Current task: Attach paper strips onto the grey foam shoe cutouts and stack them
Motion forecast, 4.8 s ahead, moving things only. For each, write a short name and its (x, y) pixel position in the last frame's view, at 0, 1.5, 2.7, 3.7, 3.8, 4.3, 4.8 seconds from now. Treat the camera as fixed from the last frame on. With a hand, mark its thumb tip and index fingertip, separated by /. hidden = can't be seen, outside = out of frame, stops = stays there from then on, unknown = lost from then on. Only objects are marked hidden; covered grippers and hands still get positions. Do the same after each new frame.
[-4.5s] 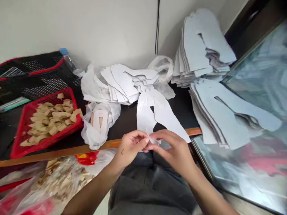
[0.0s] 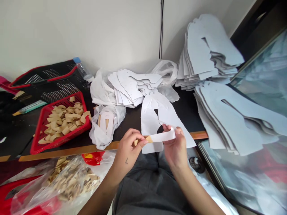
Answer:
white U-shaped paper strip: (162, 136) (165, 134) (171, 105) (162, 113) (162, 112) (162, 115) (162, 116)
left hand: (145, 139)/(144, 142) (159, 139)/(161, 137) (161, 100)/(156, 99) (157, 109)/(153, 106) (158, 108)/(154, 104) (156, 112)/(154, 109) (157, 113)/(160, 111)
right hand: (175, 127)/(174, 134) (178, 127)/(174, 134) (181, 103)/(182, 105) (167, 110)/(171, 115) (166, 107)/(170, 112) (166, 110)/(170, 115) (166, 113)/(169, 116)

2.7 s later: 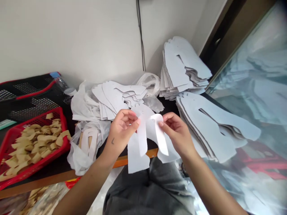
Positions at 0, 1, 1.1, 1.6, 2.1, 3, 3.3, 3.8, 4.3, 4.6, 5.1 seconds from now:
white U-shaped paper strip: (150, 124) (147, 128) (147, 126) (148, 128) (148, 129) (148, 129) (148, 130) (147, 131) (146, 132) (146, 133) (145, 134)
left hand: (140, 120)/(135, 118) (141, 124)/(138, 121) (142, 122)/(139, 118) (142, 125)/(140, 122) (142, 126)/(146, 124) (143, 127)/(148, 124) (142, 126)/(147, 124) (142, 126)/(146, 125) (139, 128)/(146, 126) (141, 141)/(146, 129) (139, 142)/(145, 131)
right hand: (159, 122)/(161, 122) (151, 124)/(156, 128) (150, 121)/(155, 125) (151, 123)/(155, 127) (152, 125)/(155, 128) (151, 125)/(156, 128) (151, 124)/(160, 130) (150, 145)/(149, 141) (155, 143)/(152, 144) (155, 145)/(151, 146) (153, 147)/(150, 149)

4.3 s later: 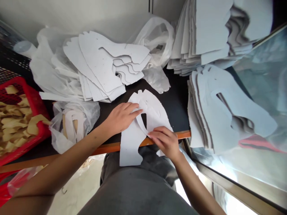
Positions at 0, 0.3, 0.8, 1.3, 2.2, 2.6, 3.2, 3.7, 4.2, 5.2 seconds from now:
white U-shaped paper strip: (142, 119) (142, 121) (141, 122) (140, 122) (140, 122) (139, 120) (139, 121) (139, 125) (139, 130) (143, 121)
left hand: (134, 115)/(142, 111) (135, 129)/(142, 114) (133, 129)/(141, 118) (133, 129)/(142, 119) (132, 129)/(143, 121) (132, 141)/(144, 132) (135, 145)/(142, 134) (138, 148)/(134, 134) (137, 149)/(134, 136) (139, 117)/(142, 110)
right hand: (152, 135)/(148, 135) (152, 138)/(147, 138) (148, 139)/(145, 140) (147, 142)/(144, 140) (145, 141)/(142, 141) (145, 142)/(141, 140) (152, 138)/(149, 141) (142, 145)/(142, 142) (140, 136)/(140, 136) (153, 135)/(144, 128)

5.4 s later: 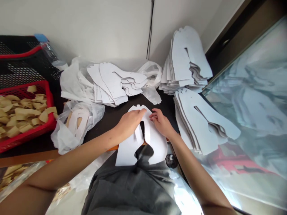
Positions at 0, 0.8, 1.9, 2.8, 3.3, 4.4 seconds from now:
white U-shaped paper strip: (144, 124) (144, 125) (140, 124) (141, 125) (141, 124) (139, 128)
left hand: (139, 117)/(145, 113) (146, 113)/(142, 104) (139, 118)/(137, 111) (139, 118)/(138, 113) (139, 118)/(137, 116) (134, 135)/(139, 124)
right hand: (154, 118)/(151, 110) (158, 116)/(154, 116) (146, 119)/(149, 123) (145, 120)/(149, 123) (142, 119)/(149, 123) (146, 141)/(145, 140)

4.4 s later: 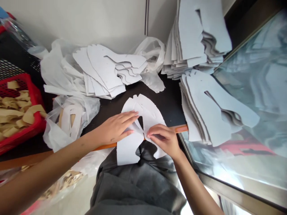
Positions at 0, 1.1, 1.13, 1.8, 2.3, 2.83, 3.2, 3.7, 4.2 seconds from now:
white U-shaped paper strip: (139, 122) (136, 117) (136, 117) (136, 118) (138, 120) stops
left hand: (134, 130)/(139, 117) (130, 130)/(134, 114) (130, 130)/(134, 114) (130, 133)/(140, 122) (131, 133)/(138, 120) (141, 119)/(148, 120) (146, 118)/(144, 119) (146, 116)/(146, 118) (128, 125)/(132, 112)
right hand: (149, 136)/(147, 136) (145, 132)/(141, 134) (145, 132)/(141, 134) (143, 134)/(141, 137) (146, 145)/(142, 132) (161, 133)/(156, 122) (162, 129)/(155, 120) (145, 122)/(149, 130) (144, 122)/(147, 127)

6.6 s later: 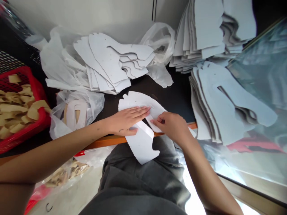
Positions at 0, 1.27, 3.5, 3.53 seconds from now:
white U-shaped paper strip: (146, 120) (150, 124) hidden hidden
left hand: (138, 131)/(150, 113) (142, 135)/(155, 120) (116, 129)/(128, 122) (116, 129)/(128, 123)
right hand: (152, 120)/(160, 127) (160, 123)/(167, 129) (176, 72)/(168, 65) (170, 69)/(161, 61)

